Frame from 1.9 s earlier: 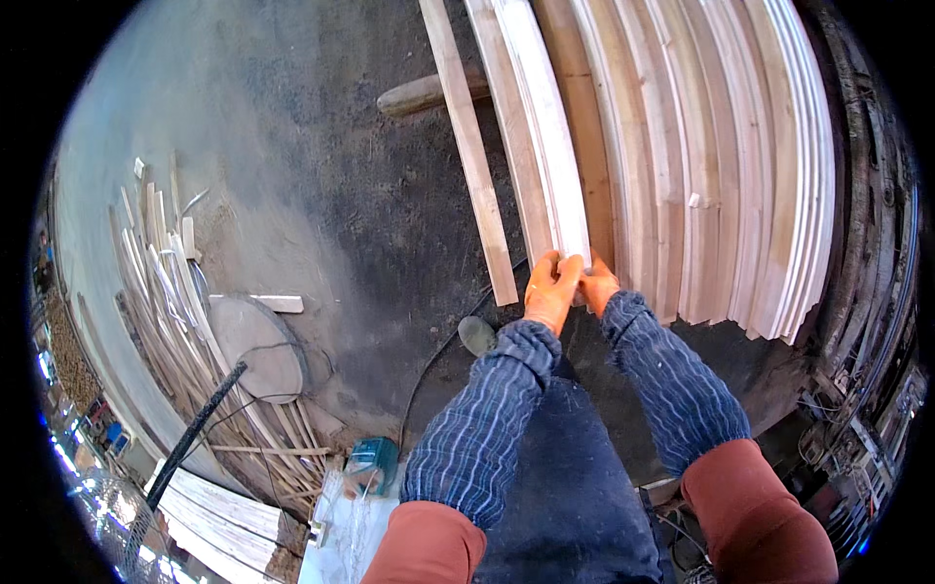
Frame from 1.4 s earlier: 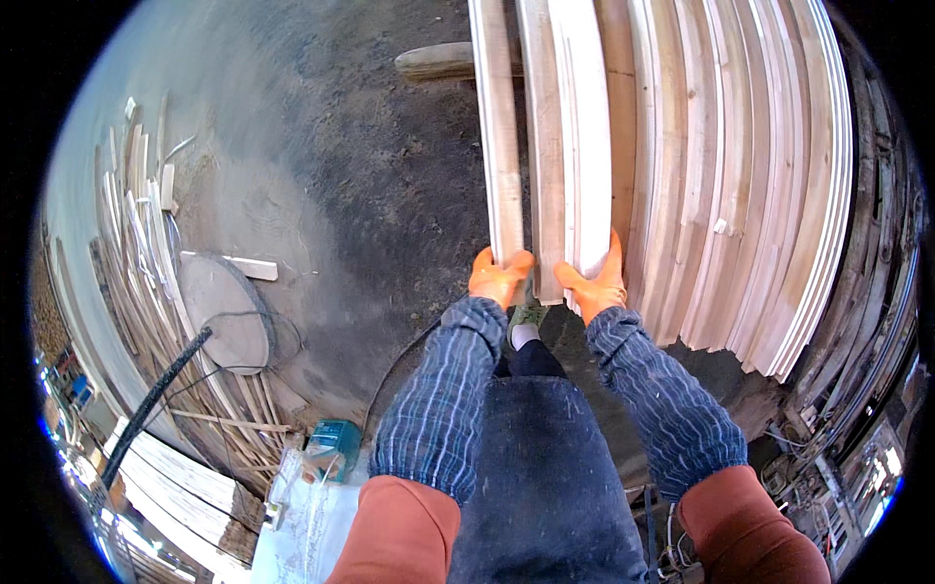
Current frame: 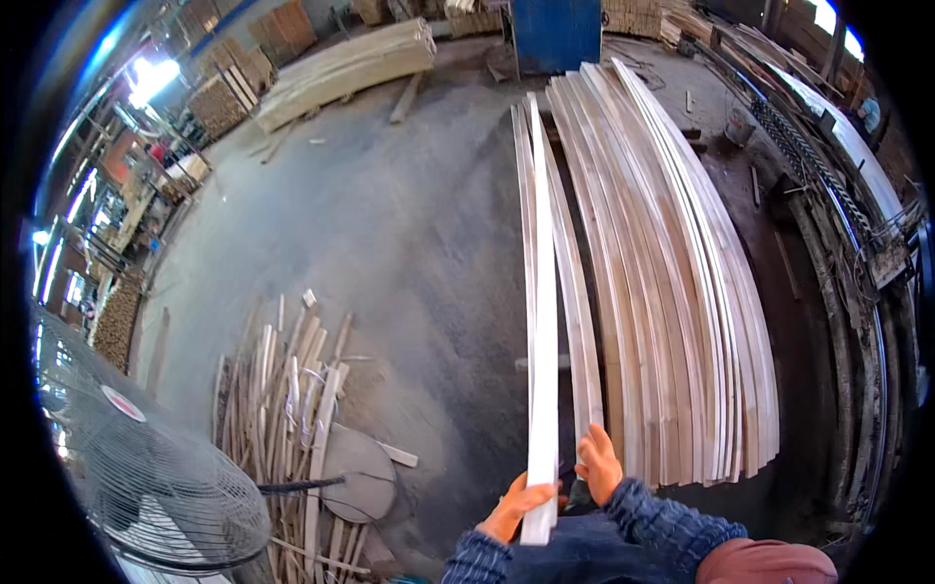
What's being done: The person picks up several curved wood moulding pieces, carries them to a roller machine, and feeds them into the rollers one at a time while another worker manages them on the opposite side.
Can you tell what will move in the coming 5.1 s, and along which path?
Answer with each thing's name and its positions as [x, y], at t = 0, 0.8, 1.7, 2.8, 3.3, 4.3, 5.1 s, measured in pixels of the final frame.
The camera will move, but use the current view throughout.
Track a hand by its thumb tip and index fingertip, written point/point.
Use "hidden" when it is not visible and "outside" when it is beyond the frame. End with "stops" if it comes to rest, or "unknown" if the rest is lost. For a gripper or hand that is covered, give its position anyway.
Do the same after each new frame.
thick bundle of pale wood moulding strips: [544, 285] [442, 308] [459, 200] [448, 41] [429, 35] [434, 22] [405, 10]
left hand: [550, 485]/[546, 472] outside [388, 326]/[375, 321] [360, 228]/[356, 213] [356, 157]/[348, 152] [338, 98]/[335, 96] [326, 42]/[322, 47]
right hand: [582, 441]/[590, 431] [445, 369]/[417, 386] [476, 215]/[449, 231] [427, 15]/[417, 20] [422, 19]/[414, 23] [425, 11]/[422, 14] [401, 8]/[400, 7]

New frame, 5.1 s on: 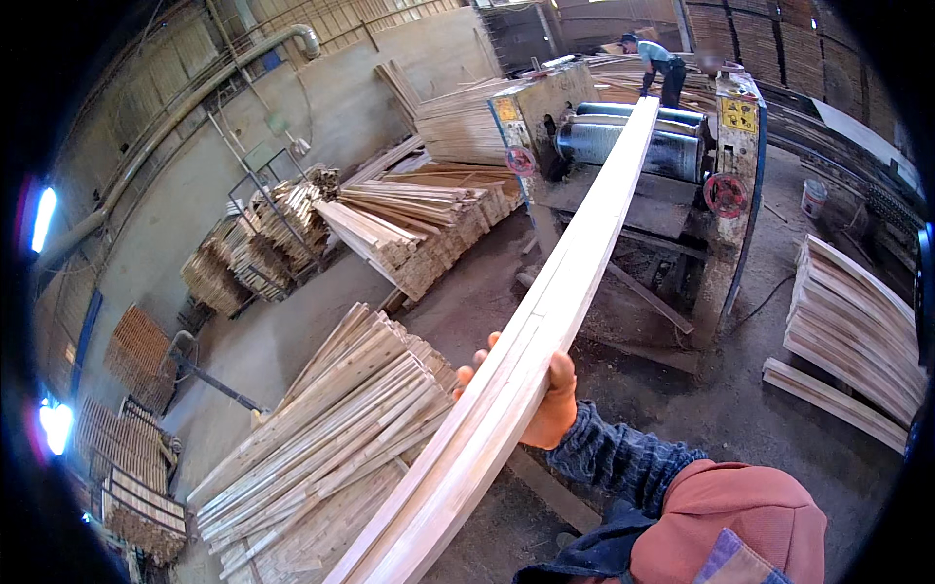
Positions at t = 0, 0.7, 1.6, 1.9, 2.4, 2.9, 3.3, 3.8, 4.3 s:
thick bundle of pale wood moulding strips: [533, 343] [517, 265] [589, 189] [582, 192] [586, 186] [629, 143] [635, 142] [630, 153] [620, 153]
left hand: outside [291, 516]/[270, 517] [463, 352]/[424, 334] [381, 354]/[373, 341] [473, 266]/[442, 270] [530, 265]/[482, 249] [566, 261]/[502, 242] [569, 253]/[509, 239] [554, 262]/[504, 236]
right hand: [566, 353]/[497, 339] [548, 261]/[498, 255] [656, 138]/[626, 136] [650, 137]/[622, 133] [646, 145]/[607, 153] [653, 149]/[616, 154] [655, 145]/[618, 147] [644, 194]/[619, 194] [629, 260]/[615, 274]

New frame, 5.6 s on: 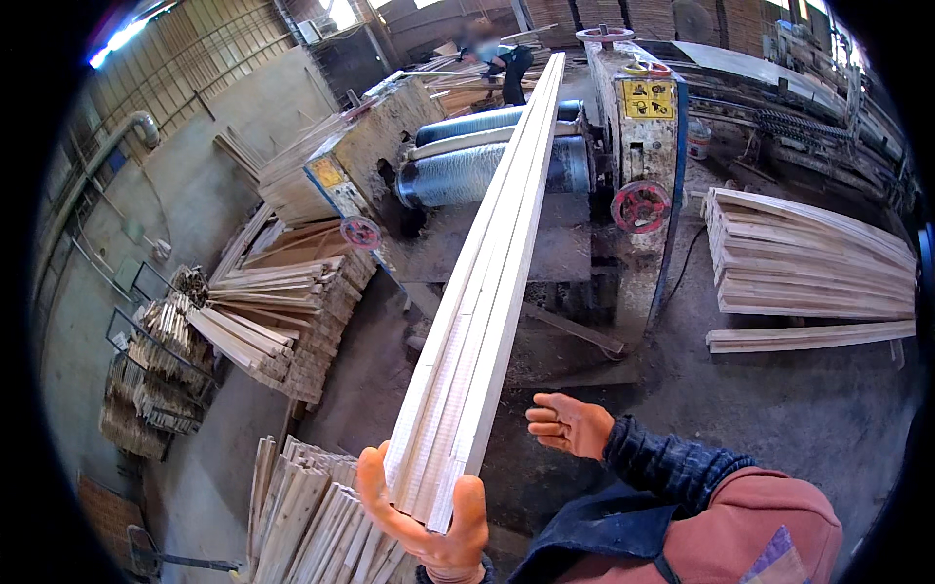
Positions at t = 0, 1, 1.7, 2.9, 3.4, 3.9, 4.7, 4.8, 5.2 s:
thick bundle of pale wood moulding strips: [500, 255] [505, 251] [504, 259] [425, 253] [408, 252] [411, 248] [395, 204] [416, 179] [449, 161]
left hand: [465, 481]/[363, 457] [492, 474]/[389, 452] [494, 493]/[386, 476] [257, 558]/[205, 518] [269, 519]/[221, 487] [276, 513]/[227, 484] [249, 492]/[202, 473] [240, 494]/[193, 478] [221, 458]/[193, 439]
right hand: [556, 392]/[539, 397] [529, 312]/[459, 311] [529, 328]/[456, 325] [486, 241]/[427, 246] [451, 210]/[366, 227] [471, 189]/[386, 202] [675, 279]/[657, 278] [697, 313]/[699, 309] [772, 330]/[772, 325]

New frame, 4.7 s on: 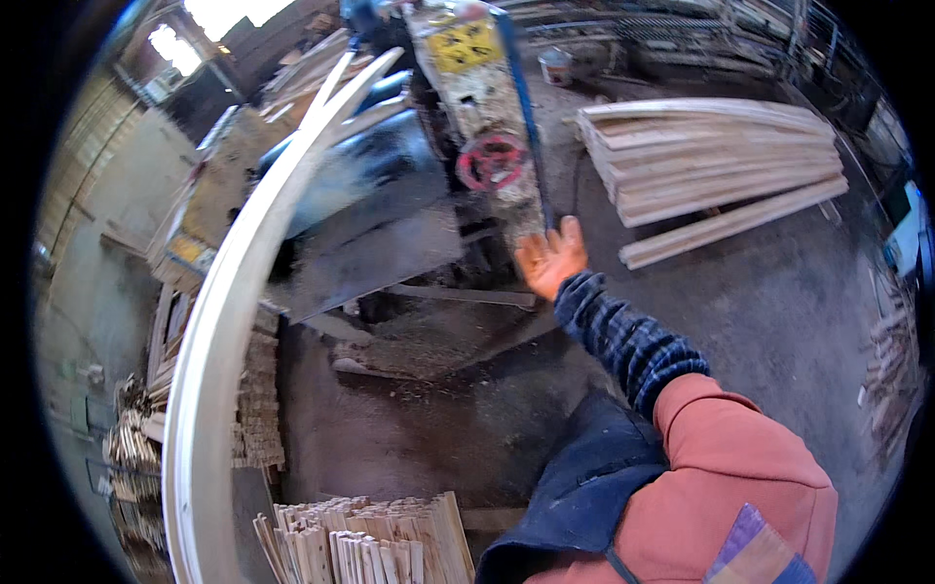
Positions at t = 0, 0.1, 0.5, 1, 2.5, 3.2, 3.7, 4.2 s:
thick bundle of pale wood moulding strips: [241, 263] [251, 228] [282, 190] [292, 185] hidden hidden [307, 187] [307, 187]
thin bundle of pale wood moulding strips: [745, 218] [745, 218] [745, 218] [745, 218] [710, 230] [748, 210] [718, 208] [513, 133]
left hand: outside outside outside/[176, 578] [201, 442]/[183, 531] [634, 265]/[629, 257] [581, 286]/[568, 275] [550, 365]/[529, 338] [503, 551]/[452, 553]
right hand: [559, 224]/[541, 226] [600, 246]/[602, 240] [691, 234]/[690, 228] [675, 177]/[668, 194] [669, 258]/[659, 268] [751, 210]/[739, 216] [747, 118]/[727, 106] outside

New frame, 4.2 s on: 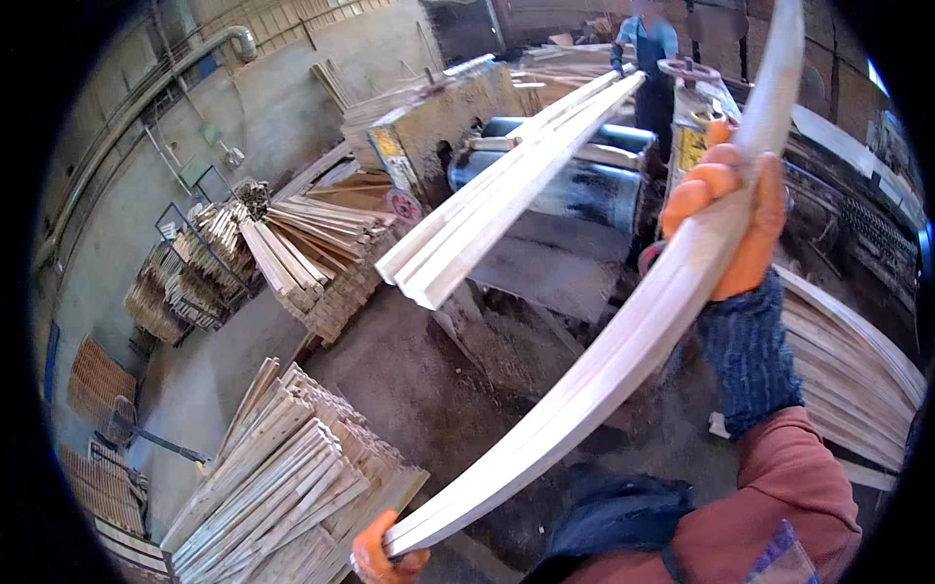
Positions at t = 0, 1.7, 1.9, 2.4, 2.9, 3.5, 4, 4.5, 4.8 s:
thick bundle of pale wood moulding strips: [511, 182] [511, 182] [511, 182] [528, 223] [524, 228] [484, 292] [480, 310] stops
thin bundle of pale wood moulding strips: [694, 263] [443, 253] [442, 248] [442, 237] [438, 236] [358, 240] [414, 223] [386, 218] [334, 232]
left hand: [421, 544]/[390, 515] [248, 541]/[239, 533] [255, 540]/[247, 529] [269, 498]/[265, 501] [256, 488]/[236, 477] [335, 349]/[331, 305] [397, 308]/[390, 285] [351, 333]/[360, 294] [359, 386]/[327, 327]
right hand: [777, 166]/[720, 126] [517, 209]/[506, 190] [528, 192]/[510, 172] [514, 187]/[499, 176] [499, 206]/[482, 192] [439, 297]/[422, 271] [443, 318]/[414, 298] [516, 329]/[472, 291] [507, 316]/[454, 287]

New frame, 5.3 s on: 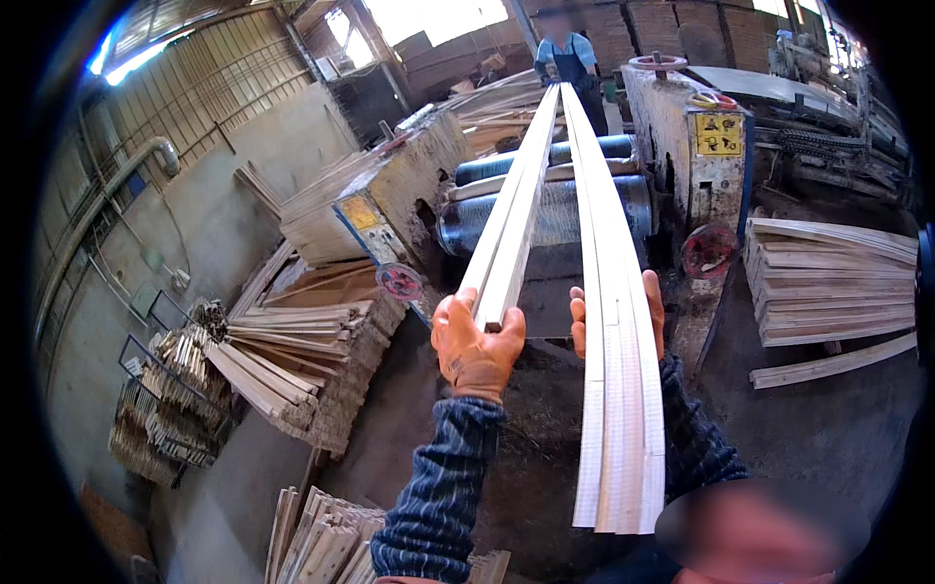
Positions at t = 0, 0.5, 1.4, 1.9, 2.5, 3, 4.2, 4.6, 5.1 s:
thick bundle of pale wood moulding strips: [611, 270] [587, 218] [565, 217] [585, 196] [599, 197] [606, 184] [452, 462] [377, 559] outside
thin bundle of pale wood moulding strips: [519, 197] [519, 159] [519, 151] [532, 120] [532, 120] [530, 131] [512, 488] stops
left hand: [512, 313]/[467, 293] [509, 250]/[475, 231] [529, 216]/[496, 203] [526, 211]/[501, 193] [524, 206]/[491, 183] [547, 184]/[502, 161] outside unknown
right hand: [657, 276]/[591, 271] [629, 255]/[567, 254] [609, 269]/[539, 273] [631, 240]/[565, 249] [636, 236]/[577, 241] [642, 223]/[587, 227] [503, 388]/[434, 382] outside outside

